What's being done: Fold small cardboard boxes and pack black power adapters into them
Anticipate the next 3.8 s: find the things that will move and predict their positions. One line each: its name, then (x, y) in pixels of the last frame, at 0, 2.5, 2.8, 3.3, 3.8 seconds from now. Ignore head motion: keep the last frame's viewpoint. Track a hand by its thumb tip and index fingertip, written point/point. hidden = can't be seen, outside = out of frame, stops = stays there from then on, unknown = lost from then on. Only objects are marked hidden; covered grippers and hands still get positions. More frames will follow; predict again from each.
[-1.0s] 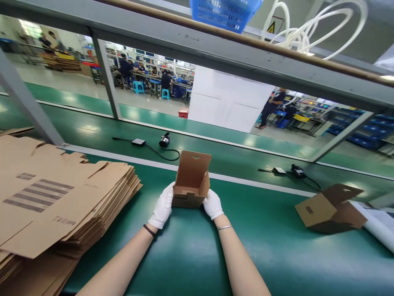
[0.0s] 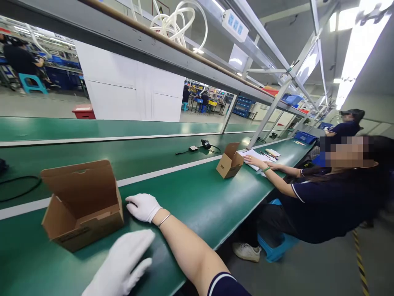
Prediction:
black power adapter with cable: (206, 145) (180, 151) (138, 204) outside outside
left hand: (145, 262)/(149, 239) (149, 233)/(152, 215) (152, 205)/(146, 184) outside/(119, 247) (114, 291)/(97, 247)
right hand: (126, 206)/(124, 202) (187, 153)/(178, 157) (157, 231)/(151, 194) (144, 251)/(138, 246) (97, 269)/(111, 257)

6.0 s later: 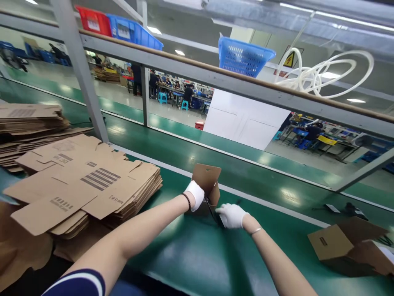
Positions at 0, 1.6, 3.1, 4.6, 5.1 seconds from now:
small brown cardboard box: (206, 189) (206, 194) (204, 170) (175, 152) (175, 152)
black power adapter with cable: (205, 200) (204, 194) (204, 173) hidden hidden
small brown cardboard box: (86, 179) (86, 179) (86, 179) (221, 205) (224, 209)
left hand: (195, 210)/(204, 196) (198, 198)/(199, 196) (186, 262)/(188, 244) (255, 209)/(252, 191) (218, 186)/(206, 176)
right hand: (224, 221)/(217, 213) (208, 196)/(207, 195) (209, 183)/(209, 180) (212, 188)/(207, 177) unknown

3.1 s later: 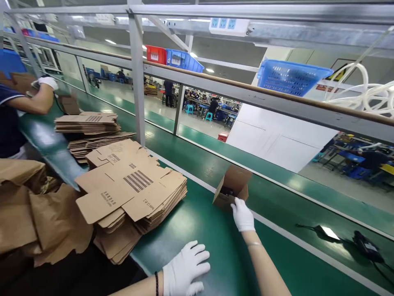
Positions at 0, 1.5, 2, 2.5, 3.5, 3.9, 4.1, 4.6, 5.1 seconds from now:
small brown cardboard box: (231, 189) (210, 168) stops
small brown cardboard box: (126, 181) outside (263, 255) (247, 243) (262, 242) (267, 245) (269, 245) (229, 199) (227, 203)
left hand: (204, 295)/(207, 273) (327, 272)/(314, 240) (253, 215)/(236, 198) (249, 210)/(234, 191) (245, 228)/(251, 232) (257, 248)/(254, 230) (260, 264)/(238, 191) (201, 180)/(205, 173) (197, 181)/(204, 176)
right hand: (235, 204)/(233, 200) (242, 214)/(235, 198) unknown

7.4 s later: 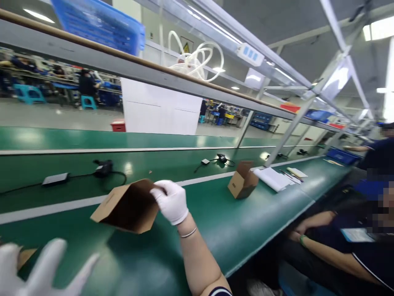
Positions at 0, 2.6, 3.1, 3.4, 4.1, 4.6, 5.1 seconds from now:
small brown cardboard box: (128, 207) (68, 230) stops
black power adapter with cable: (222, 159) (191, 164) (171, 192) (150, 214) (116, 219) (50, 279) outside
right hand: (147, 190)/(146, 186) (190, 167)/(193, 168) (183, 193)/(183, 193) (175, 212)/(169, 201) (155, 226)/(159, 231) (151, 232)/(150, 236) (103, 232)/(103, 226)

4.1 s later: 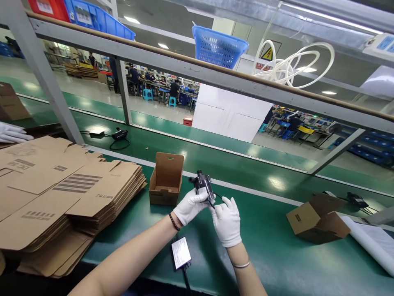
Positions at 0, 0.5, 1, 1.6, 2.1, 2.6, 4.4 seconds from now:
small brown cardboard box: (166, 180) (166, 180) (166, 180) (169, 183) (176, 182) (181, 182) (186, 190)
black power adapter with cable: (204, 186) (188, 198) (184, 200) (173, 173) (179, 187) (175, 189) (181, 186)
left hand: (209, 194)/(210, 190) (195, 216)/(185, 179) (185, 201)/(174, 179) (157, 182)/(145, 169) unknown
right hand: (210, 207)/(210, 213) (218, 209)/(215, 211) (189, 190)/(186, 187) (178, 178)/(172, 161) (176, 190)/(171, 183) (172, 194)/(173, 190) (184, 184)/(191, 180)

